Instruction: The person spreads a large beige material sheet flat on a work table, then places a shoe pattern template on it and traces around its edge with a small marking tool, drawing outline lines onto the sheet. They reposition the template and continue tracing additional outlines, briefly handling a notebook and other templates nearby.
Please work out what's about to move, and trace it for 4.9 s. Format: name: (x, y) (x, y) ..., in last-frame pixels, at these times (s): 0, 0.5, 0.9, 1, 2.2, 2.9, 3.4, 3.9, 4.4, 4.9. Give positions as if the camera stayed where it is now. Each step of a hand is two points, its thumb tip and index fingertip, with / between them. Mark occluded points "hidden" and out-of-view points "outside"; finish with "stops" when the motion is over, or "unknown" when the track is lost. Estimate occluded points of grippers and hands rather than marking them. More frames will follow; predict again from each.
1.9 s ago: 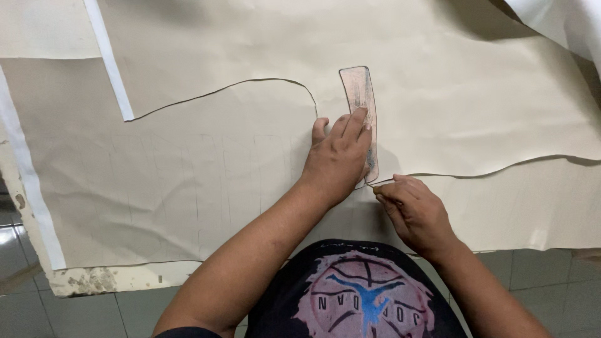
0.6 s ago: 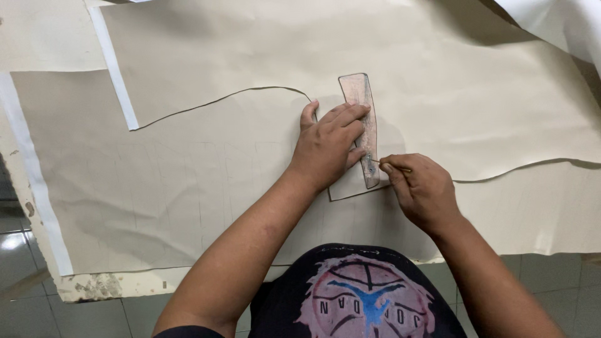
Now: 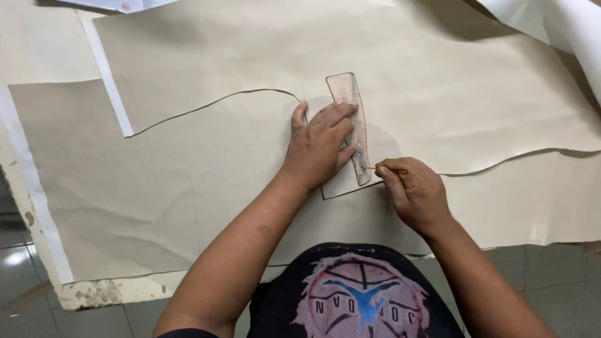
pink cardboard shoe pattern template: (354, 129) (340, 125) (321, 117) (317, 116) (303, 110) (327, 110) (316, 118) (332, 105) (334, 115) (391, 172)
thin marking tool: (377, 169) (483, 211) outside outside outside hidden hidden hidden (412, 124) hidden
large beige sheet with curved cutout and white backing: (394, 94) (394, 94) (394, 94) (394, 94) (420, 89) (391, 81) (390, 81) (389, 81) (403, 80) (403, 80)
left hand: (352, 149)/(350, 134) (341, 149)/(348, 120) (323, 148)/(325, 120) (321, 146)/(320, 118) (315, 143)/(306, 122) (347, 137)/(335, 119) (330, 146)/(327, 116) (352, 138)/(341, 112) (328, 157)/(321, 146) (357, 164)/(364, 160)
right hand: (384, 171)/(384, 169) (479, 211)/(474, 198) outside outside outside (583, 3)/outside unknown

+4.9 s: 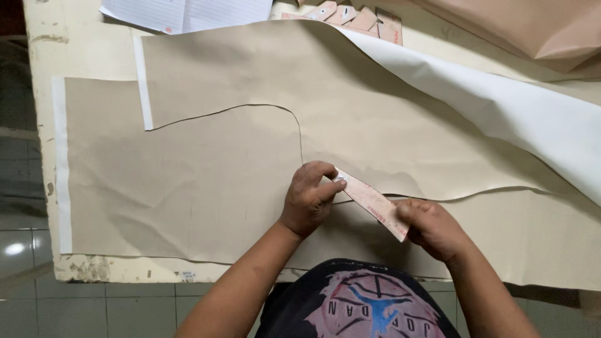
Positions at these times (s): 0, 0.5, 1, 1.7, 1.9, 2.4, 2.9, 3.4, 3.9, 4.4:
pink cardboard shoe pattern template: (371, 201) (376, 145) (369, 153) (366, 154) (366, 154) (366, 153) (367, 150) (369, 148) stops
thin marking tool: hidden hidden hidden hidden hidden hidden hidden (373, 159) (365, 136) (369, 96)
left hand: (338, 188)/(344, 184) (331, 175)/(334, 153) (349, 190)/(348, 168) (359, 201)/(359, 176) (355, 199)/(358, 176) (360, 199)/(361, 181) (358, 196)/(361, 184) (375, 201)/(369, 177) (367, 194)/(374, 174) (357, 190)/(366, 144)
right hand: (401, 204)/(384, 211) (385, 174)/(392, 169) (374, 185)/(387, 184) (382, 190)/(380, 166) (383, 191)/(379, 165) (383, 192)/(379, 166) (384, 179)/(379, 158) (369, 165)/(368, 159) (368, 141)/(367, 136) (366, 97)/(368, 95)

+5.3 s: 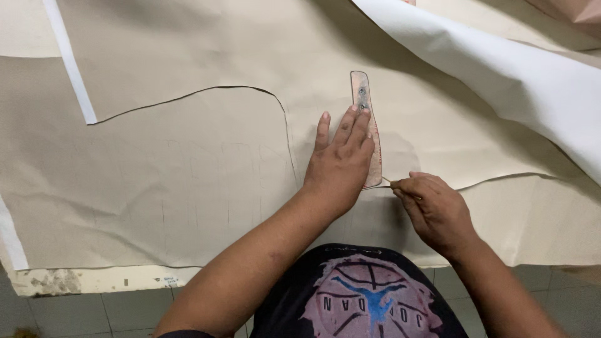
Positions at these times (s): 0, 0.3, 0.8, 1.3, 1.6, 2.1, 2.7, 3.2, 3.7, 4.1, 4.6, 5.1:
pink cardboard shoe pattern template: (368, 131) (367, 131) (367, 132) (367, 132) (368, 132) (367, 135) (369, 134) (359, 137) (486, 129) (558, 33) (338, 140) (321, 134)
thin marking tool: (392, 183) (389, 196) (365, 192) (365, 158) (365, 202) (389, 115) (380, 97) hidden hidden hidden hidden hidden
large beige sheet with curved cutout and white backing: (394, 99) (394, 99) (394, 99) (394, 99) (394, 99) (394, 99) (394, 99) (394, 99) (367, 106) (337, 116) (308, 91) (308, 91)
left hand: (355, 163)/(364, 144) (355, 162)/(362, 145) (358, 145)/(363, 145) (357, 140)/(364, 143) (361, 150)/(362, 140) (361, 156)/(360, 142) (361, 156)/(360, 143) (325, 159)/(298, 130) (301, 182)/(289, 159) (259, 191)/(237, 164) (282, 175)/(278, 156) (320, 170)/(305, 125)
right hand: (398, 192)/(398, 187) (388, 200)/(389, 194) (368, 199)/(370, 191) (371, 170)/(367, 160) (373, 214)/(369, 204) (387, 114)/(387, 109) (380, 99)/(381, 97) (347, 165)/(379, 128) (488, 143)/(496, 141) (541, 51)/(540, 49) (360, 144)/(341, 117) (338, 167)/(336, 131)

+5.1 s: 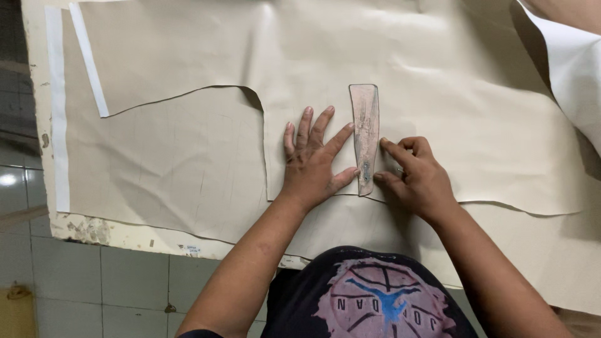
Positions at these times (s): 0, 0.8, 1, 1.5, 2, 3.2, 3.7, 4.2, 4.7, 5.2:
thin marking tool: hidden hidden hidden hidden hidden (363, 151) (363, 96) (376, 80) (391, 84) (382, 188)
left hand: (357, 173)/(352, 128) (359, 185)/(354, 133) (358, 184)/(353, 133) (359, 183)/(354, 133) (359, 181)/(358, 141) (370, 196)/(372, 165) (370, 177)/(369, 164) (367, 173)/(369, 156) (364, 171)/(371, 140) (361, 175)/(372, 142)
right hand: (376, 173)/(381, 138) (376, 177)/(382, 140) (375, 177)/(381, 139) (373, 174)/(379, 136) (374, 174)/(380, 137) (368, 153)/(369, 146) (367, 100)/(368, 95) (380, 83)/(379, 80) (392, 85)/(394, 83) (389, 198)/(388, 191)

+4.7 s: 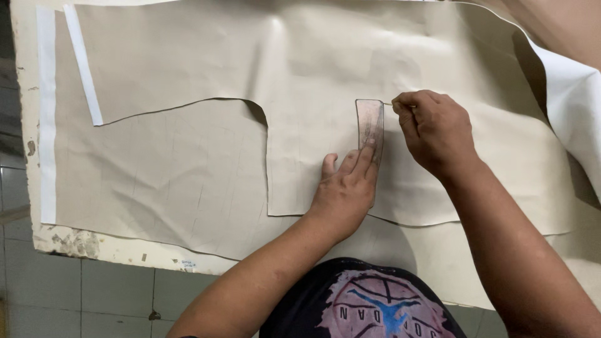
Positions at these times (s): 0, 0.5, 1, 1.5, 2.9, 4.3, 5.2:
thin marking tool: (394, 104) (383, 205) (373, 218) (370, 187) (382, 197) (564, 334) outside
large beige sheet with curved cutout and white backing: (357, 111) (357, 111) (357, 111) (357, 111) (357, 111) (357, 111) (454, 140)
left hand: (364, 187)/(371, 156) (361, 190)/(372, 158) (362, 194)/(370, 163) (359, 163)/(366, 165) (366, 176)/(367, 163) (345, 161)/(345, 144) (544, 235)/(591, 207)
right hand: (395, 105)/(397, 103) (389, 216)/(389, 208) (378, 229)/(378, 222) (372, 195)/(372, 188) (388, 201)/(388, 197) (570, 325)/(570, 320) outside

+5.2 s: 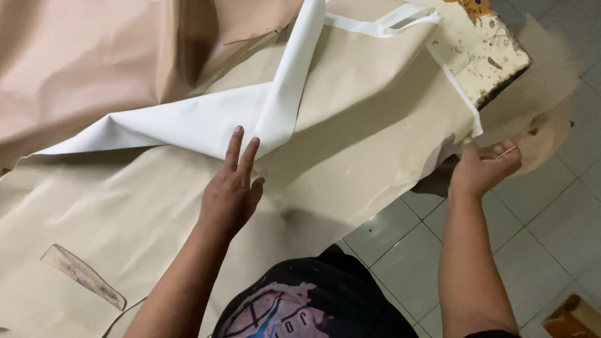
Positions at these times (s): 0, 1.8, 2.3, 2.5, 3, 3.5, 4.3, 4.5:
pink cardboard shoe pattern template: (84, 276) (84, 276) (84, 276) (84, 276) (81, 272) (133, 244) (127, 258) (131, 255)
thin marking tool: (504, 153) hidden (222, 238) (176, 257) hidden hidden hidden hidden
large beige sheet with curved cutout and white backing: (117, 211) (123, 209) (88, 234) (88, 234) (67, 245) (47, 267) stops
left hand: (258, 186)/(252, 143) (195, 296)/(183, 286) (103, 322)/(87, 313) (98, 324)/(81, 314) (84, 323)/(60, 325) (100, 327)/(60, 328) (162, 285)/(143, 266) (162, 284)/(143, 265)
right hand: (473, 137)/(508, 134) (364, 119)/(370, 112) (215, 245)/(214, 231) (167, 266)/(169, 248) (97, 279)/(109, 260) (129, 226)/(129, 217) (155, 265)/(137, 246) (155, 265)/(137, 246)

